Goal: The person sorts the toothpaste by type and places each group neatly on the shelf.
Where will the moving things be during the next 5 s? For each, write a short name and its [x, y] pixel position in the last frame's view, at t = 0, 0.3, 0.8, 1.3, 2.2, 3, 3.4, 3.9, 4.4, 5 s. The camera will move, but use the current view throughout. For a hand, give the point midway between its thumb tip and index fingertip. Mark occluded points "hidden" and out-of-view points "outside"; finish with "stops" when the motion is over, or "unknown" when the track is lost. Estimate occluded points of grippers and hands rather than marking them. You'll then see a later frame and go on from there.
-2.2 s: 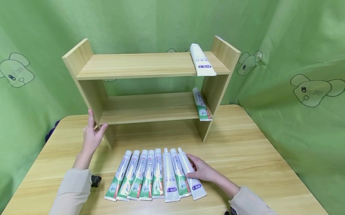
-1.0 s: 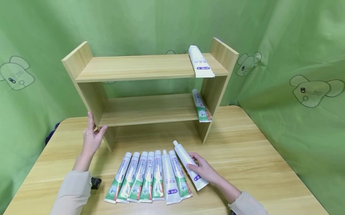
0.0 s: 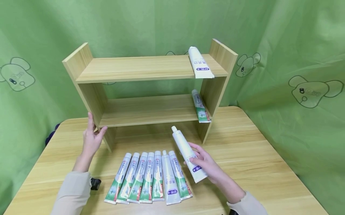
white toothpaste tube with purple logo: [189, 155] [189, 150] [188, 142] [190, 131] [188, 105] [185, 90] [184, 86] [184, 82] [183, 80] [181, 75]
right hand: [196, 150] [198, 147] [199, 143] [203, 136] [202, 112] [198, 95] [198, 93] [196, 89] [195, 86] [193, 84]

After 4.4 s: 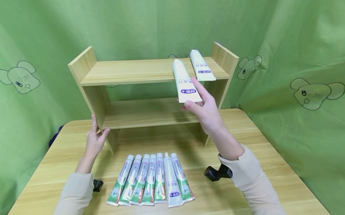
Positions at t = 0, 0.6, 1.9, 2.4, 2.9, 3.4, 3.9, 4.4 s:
white toothpaste tube with purple logo: [185, 82] [183, 77] [178, 72] [176, 70] [175, 69] [174, 68] stops
right hand: [197, 89] [195, 86] [191, 83] [190, 81] [187, 80] [186, 78] [185, 77] [187, 80]

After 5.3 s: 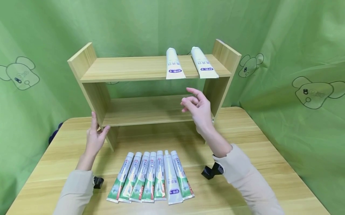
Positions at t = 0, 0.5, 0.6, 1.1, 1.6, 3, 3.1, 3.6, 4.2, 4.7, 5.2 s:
right hand: [192, 94] [193, 110] [193, 113] [194, 123] [192, 132] [187, 159] [187, 160] stops

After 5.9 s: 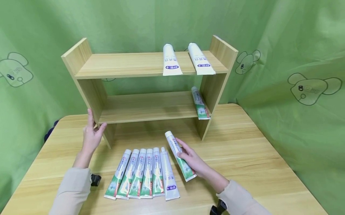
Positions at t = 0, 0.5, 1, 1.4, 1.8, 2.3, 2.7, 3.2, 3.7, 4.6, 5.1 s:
green and white toothpaste tube: [180, 156] [182, 149] [181, 139] [183, 130] [183, 129] [185, 122] [182, 120] [182, 115] [183, 112] [182, 110] [182, 108]
right hand: [185, 145] [190, 144] [190, 138] [192, 132] [190, 131] [193, 127] [192, 127] [195, 124] [195, 122] [190, 120] [191, 118]

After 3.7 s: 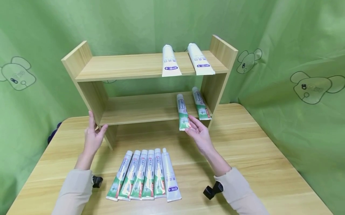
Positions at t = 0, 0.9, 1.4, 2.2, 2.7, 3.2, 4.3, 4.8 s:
green and white toothpaste tube: [183, 113] [182, 111] [182, 109] [185, 107] [186, 106] stops
right hand: [196, 122] [191, 121] [192, 119] [196, 117] [195, 115] [196, 116] [201, 116] [200, 115]

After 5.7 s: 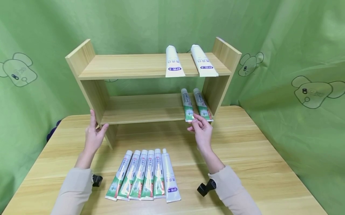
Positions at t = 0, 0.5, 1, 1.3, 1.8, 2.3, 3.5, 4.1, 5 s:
white toothpaste tube with purple logo: [170, 176] [170, 176] [170, 176] [170, 176] [170, 176] [170, 176] [170, 176] [173, 175] [171, 167]
right hand: [201, 117] [197, 122] [186, 136] [183, 143] [178, 155] [176, 163] [173, 166] [176, 162] [175, 156]

